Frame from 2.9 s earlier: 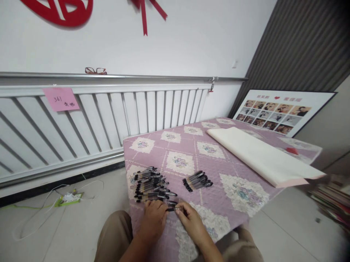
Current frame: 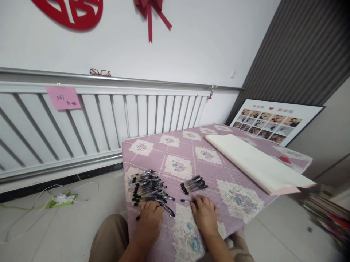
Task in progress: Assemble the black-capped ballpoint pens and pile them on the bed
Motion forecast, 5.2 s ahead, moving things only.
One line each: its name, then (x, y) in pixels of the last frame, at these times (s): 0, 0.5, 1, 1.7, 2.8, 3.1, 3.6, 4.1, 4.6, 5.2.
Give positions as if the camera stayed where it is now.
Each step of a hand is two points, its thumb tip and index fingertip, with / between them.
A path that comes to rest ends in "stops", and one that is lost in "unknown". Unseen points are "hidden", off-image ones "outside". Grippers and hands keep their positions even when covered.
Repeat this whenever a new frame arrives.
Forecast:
black ballpoint pen: (192, 201) (177, 218) (174, 215) (166, 219) stops
clear and black pen cap: hidden hidden (184, 216) (176, 221) (174, 220) (175, 219) (178, 218) (177, 218) stops
left hand: (160, 211)/(164, 212) (169, 220)/(172, 212) (162, 213)/(167, 210) (169, 221)/(170, 218) (169, 221)/(168, 222) (167, 220)/(168, 219) (167, 220)/(168, 218) (167, 220)/(167, 220) (167, 221)/(168, 219) (167, 222)/(168, 222)
right hand: (193, 203)/(193, 199) (178, 218)/(176, 217) (189, 212)/(186, 208) (177, 217)/(177, 221) (179, 217)/(177, 221) (180, 215)/(178, 214) (178, 218)/(175, 217) (176, 219)/(176, 221) (176, 215)/(178, 224) (176, 211)/(181, 225)

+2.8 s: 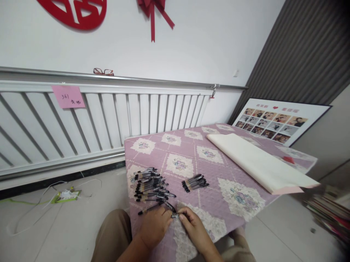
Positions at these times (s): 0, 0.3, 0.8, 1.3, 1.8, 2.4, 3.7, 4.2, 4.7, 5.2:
clear and black pen cap: (176, 215) (176, 214) (179, 214) (179, 214) (176, 214) (177, 215) (177, 216) (175, 217) (177, 220) (183, 217)
left hand: (170, 217)/(170, 218) (169, 216)/(169, 215) (169, 216)/(170, 214) (169, 216)/(169, 216) (169, 217)/(170, 215) (169, 218)/(170, 218) (169, 218)/(170, 218) (170, 218)/(169, 220) (171, 220)/(171, 221) (161, 218)/(163, 221)
right hand: (180, 213)/(178, 217) (181, 211)/(180, 210) (180, 214)/(177, 213) (178, 215)/(177, 217) (178, 211)/(180, 220) (178, 208)/(182, 221) (174, 218)/(172, 211) (173, 219)/(175, 220) (173, 212)/(175, 228) (179, 221)/(182, 223)

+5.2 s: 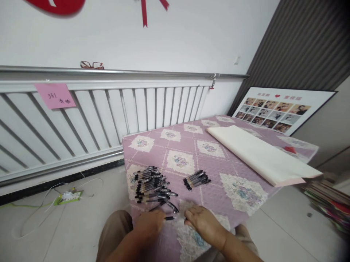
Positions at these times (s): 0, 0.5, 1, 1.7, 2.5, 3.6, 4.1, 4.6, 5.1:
black ballpoint pen: (163, 219) (155, 214) (155, 214) (158, 221) (158, 222) (158, 221) stops
clear and black pen cap: (185, 218) (171, 220) (167, 217) stops
left hand: (163, 220)/(166, 222) (155, 216)/(160, 209) (155, 215)/(160, 208) (159, 224)/(165, 217) (161, 223)/(166, 219) (161, 223)/(165, 220) (161, 223)/(165, 220) (160, 223)/(165, 221) (158, 218)/(163, 214)
right hand: (182, 222)/(185, 223) (172, 221)/(169, 219) (180, 215)/(177, 210) (174, 210)/(173, 218) (170, 216)/(171, 217) (170, 215)/(172, 222) (170, 214)/(173, 222) (174, 213)/(174, 213) (178, 211)/(175, 211)

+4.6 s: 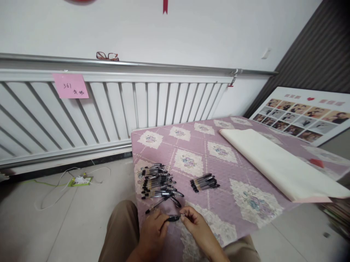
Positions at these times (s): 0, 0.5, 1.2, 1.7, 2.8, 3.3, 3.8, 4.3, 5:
black ballpoint pen: (164, 219) (163, 217) (163, 217) (160, 208) stops
black ballpoint pen: hidden hidden hidden (203, 202) (198, 216) (181, 223) (175, 221) (173, 223) (172, 222)
clear and black pen cap: (174, 218) (173, 218) (173, 215) (170, 206) stops
clear and black pen cap: hidden hidden hidden hidden (211, 212) (190, 221) (185, 221) (185, 221) (180, 220)
left hand: (165, 222)/(170, 220) (163, 217)/(168, 214) (163, 218)/(168, 210) (162, 212)/(168, 203) (171, 221)/(176, 218) (173, 228)/(174, 226) (170, 222)/(174, 221) stops
right hand: (181, 216)/(180, 215) (184, 214)/(181, 212) (181, 220)/(174, 211) (199, 205)/(195, 200) (196, 220)/(193, 213) (196, 219)/(192, 213) (189, 215)/(189, 227) (181, 218)/(183, 227) (182, 216)/(185, 225)

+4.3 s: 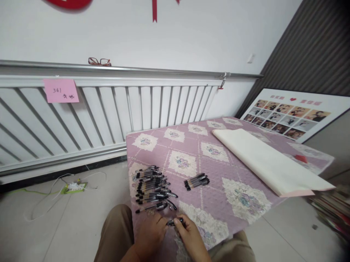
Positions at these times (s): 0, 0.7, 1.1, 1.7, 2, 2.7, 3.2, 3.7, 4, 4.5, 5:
clear and black pen cap: (177, 221) (173, 220) (177, 221) (176, 220) (177, 220) (189, 214) (177, 215) (175, 216) (175, 217) (175, 219) (174, 220)
left hand: (163, 223)/(166, 224) (164, 224)/(167, 222) (164, 224)/(166, 225) (165, 224)/(167, 224) (164, 224)/(166, 224) (161, 222)/(167, 216) (161, 221)/(167, 217) stops
right hand: (174, 217)/(176, 226) (175, 215)/(178, 225) (175, 220)/(175, 214) (176, 219)/(177, 216) (172, 215)/(176, 225) (187, 211)/(187, 212) (183, 215)/(182, 213) (174, 216)/(177, 229) (175, 221)/(175, 223) (175, 221)/(175, 222) (175, 221)/(174, 219)

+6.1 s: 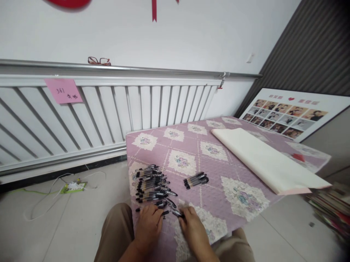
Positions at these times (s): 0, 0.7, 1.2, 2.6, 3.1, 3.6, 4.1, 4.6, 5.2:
black ballpoint pen: hidden hidden hidden hidden (199, 185) (195, 184) (178, 202) (178, 206) (180, 208)
clear and black pen cap: (178, 213) (165, 212) (167, 209) (169, 208) hidden hidden hidden hidden hidden
right hand: (182, 217)/(177, 209) (170, 216)/(164, 209) (169, 221)/(168, 223) (180, 211)/(176, 209) (208, 184)/(204, 178) (203, 187)/(200, 185) (184, 204)/(181, 202) (188, 198)/(193, 209) (189, 208)/(187, 210)

